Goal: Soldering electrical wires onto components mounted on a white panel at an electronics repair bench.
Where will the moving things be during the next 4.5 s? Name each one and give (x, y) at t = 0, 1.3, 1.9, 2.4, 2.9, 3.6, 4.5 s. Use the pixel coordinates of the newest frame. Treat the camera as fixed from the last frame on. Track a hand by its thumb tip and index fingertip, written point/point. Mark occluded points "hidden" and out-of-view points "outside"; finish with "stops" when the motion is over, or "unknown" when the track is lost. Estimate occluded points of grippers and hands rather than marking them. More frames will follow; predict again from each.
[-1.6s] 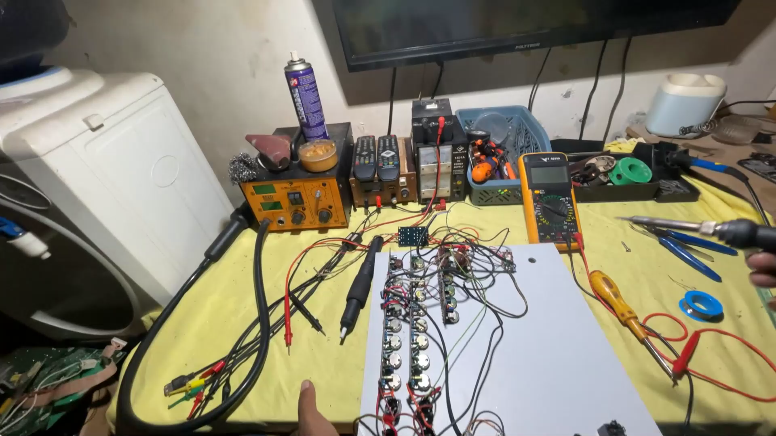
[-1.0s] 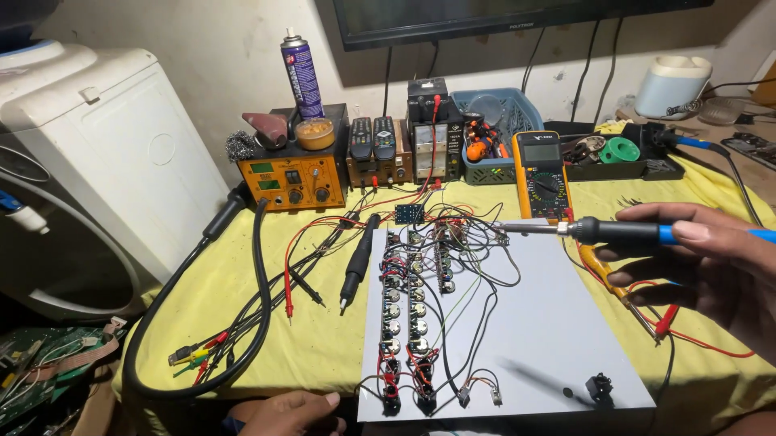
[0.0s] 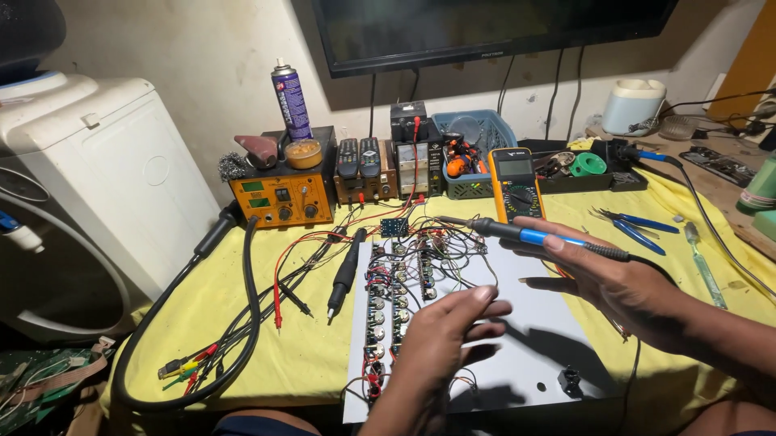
light blue soldering iron: (524, 235) (495, 268) (516, 281) (555, 296) (572, 289) (573, 303) (582, 307)
left hand: (487, 290)/(499, 295) (486, 258)/(497, 264) (509, 273)/(524, 288) (551, 298)/(559, 326) (555, 348)/(551, 333) (356, 341)/(362, 348) (363, 320)/(364, 319)

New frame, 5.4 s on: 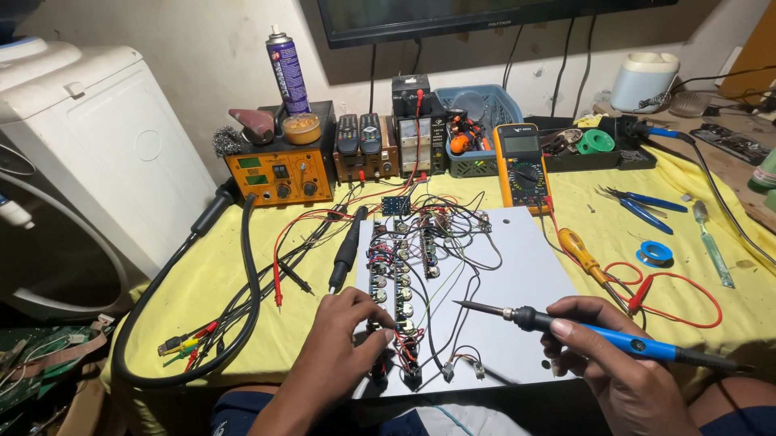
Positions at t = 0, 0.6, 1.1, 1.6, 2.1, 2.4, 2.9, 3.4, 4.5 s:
light blue soldering iron: (582, 331) (568, 344) (591, 311) (599, 321) (609, 328) (608, 331) (582, 357) (553, 380) (540, 315)
left hand: (388, 333)/(393, 329) (399, 344)/(399, 357) (397, 348)/(405, 344) (422, 360)/(423, 355) (422, 351)/(418, 345) (418, 345)/(413, 345) (406, 339)/(399, 346) (412, 335)/(412, 334) (432, 343)/(428, 338)
right hand: (560, 324)/(548, 311) (537, 332)/(521, 327) (564, 301)/(546, 294) (575, 308)/(554, 301) (588, 316)/(566, 309) (588, 318)/(566, 312) (560, 347)/(539, 341) (524, 378)/(504, 365) (501, 315)/(492, 330)

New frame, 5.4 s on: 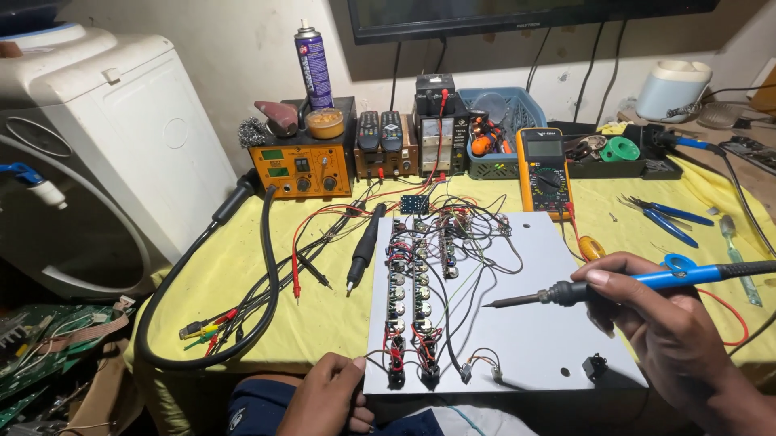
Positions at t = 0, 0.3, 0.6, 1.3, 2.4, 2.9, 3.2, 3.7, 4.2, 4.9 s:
light blue soldering iron: (618, 285) (621, 273) (634, 294) (626, 323) (608, 313) (553, 344) (544, 351) (543, 341) (622, 275) (621, 314)
white panel with wired components: (491, 298) (491, 298) (493, 297) (490, 281) (493, 276) stops
left hand: (363, 356)/(356, 385) (376, 369)/(365, 384) (381, 374)/(366, 376) (380, 350)/(379, 346) (386, 343)/(368, 358) (437, 299)/(436, 303) (458, 309)/(453, 313) (447, 306)/(441, 308) (420, 292)/(412, 292) (403, 351)/(391, 302)
right hand: (594, 278)/(577, 280) (609, 269)/(590, 249) (594, 310)/(593, 279) (587, 377)/(592, 314) (582, 310)/(561, 291) (521, 337)/(506, 332) (519, 344)/(503, 340) (515, 337)/(499, 331) (591, 273)/(577, 250) (587, 364)/(593, 297)

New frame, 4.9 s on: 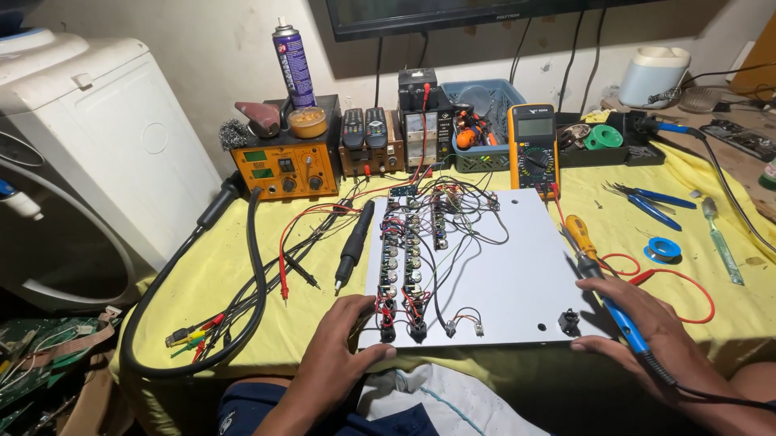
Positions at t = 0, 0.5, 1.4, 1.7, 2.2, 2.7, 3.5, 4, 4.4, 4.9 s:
light blue soldering iron: (606, 300) (602, 289) (555, 307) (530, 321) (523, 316) (523, 313) stops
left hand: (392, 348)/(379, 300) (396, 330)/(380, 290) (420, 279)/(425, 281) (440, 287)/(434, 293) (434, 285)/(430, 289) stops
right hand: (575, 352)/(578, 285) (568, 326)/(575, 269) (526, 304)/(507, 299) (505, 318)/(487, 312) (499, 314)/(482, 308) (498, 311)/(479, 306) (496, 307)/(478, 298) stops

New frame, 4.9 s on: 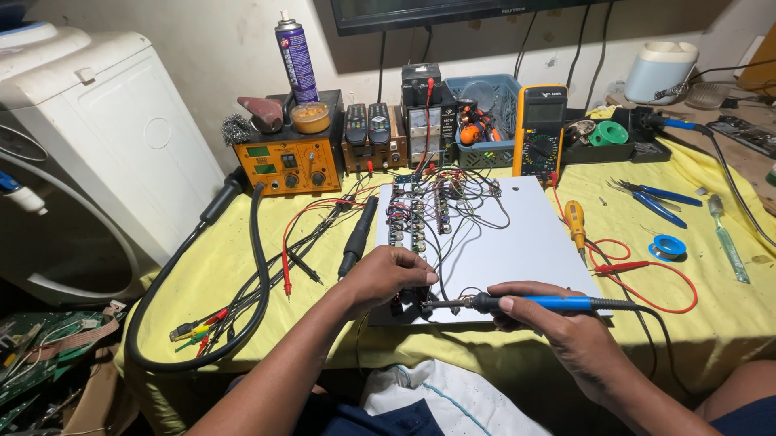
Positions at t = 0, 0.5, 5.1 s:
light blue soldering iron: (527, 303) (527, 306) (692, 94)
right hand: (503, 303)/(487, 292) (504, 305)/(488, 295) (662, 129)/(656, 142)

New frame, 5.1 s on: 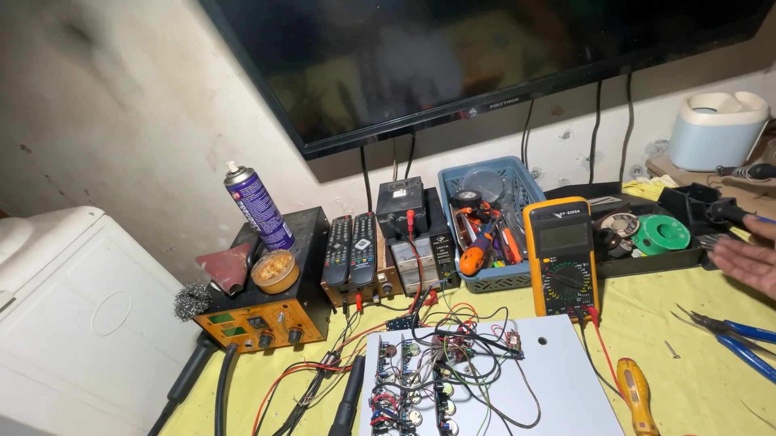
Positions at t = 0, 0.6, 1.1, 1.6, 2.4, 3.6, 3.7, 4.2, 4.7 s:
dark blue soldering iron with yellow dial: (747, 219) (749, 278) (753, 369) outside outside outside outside outside outside

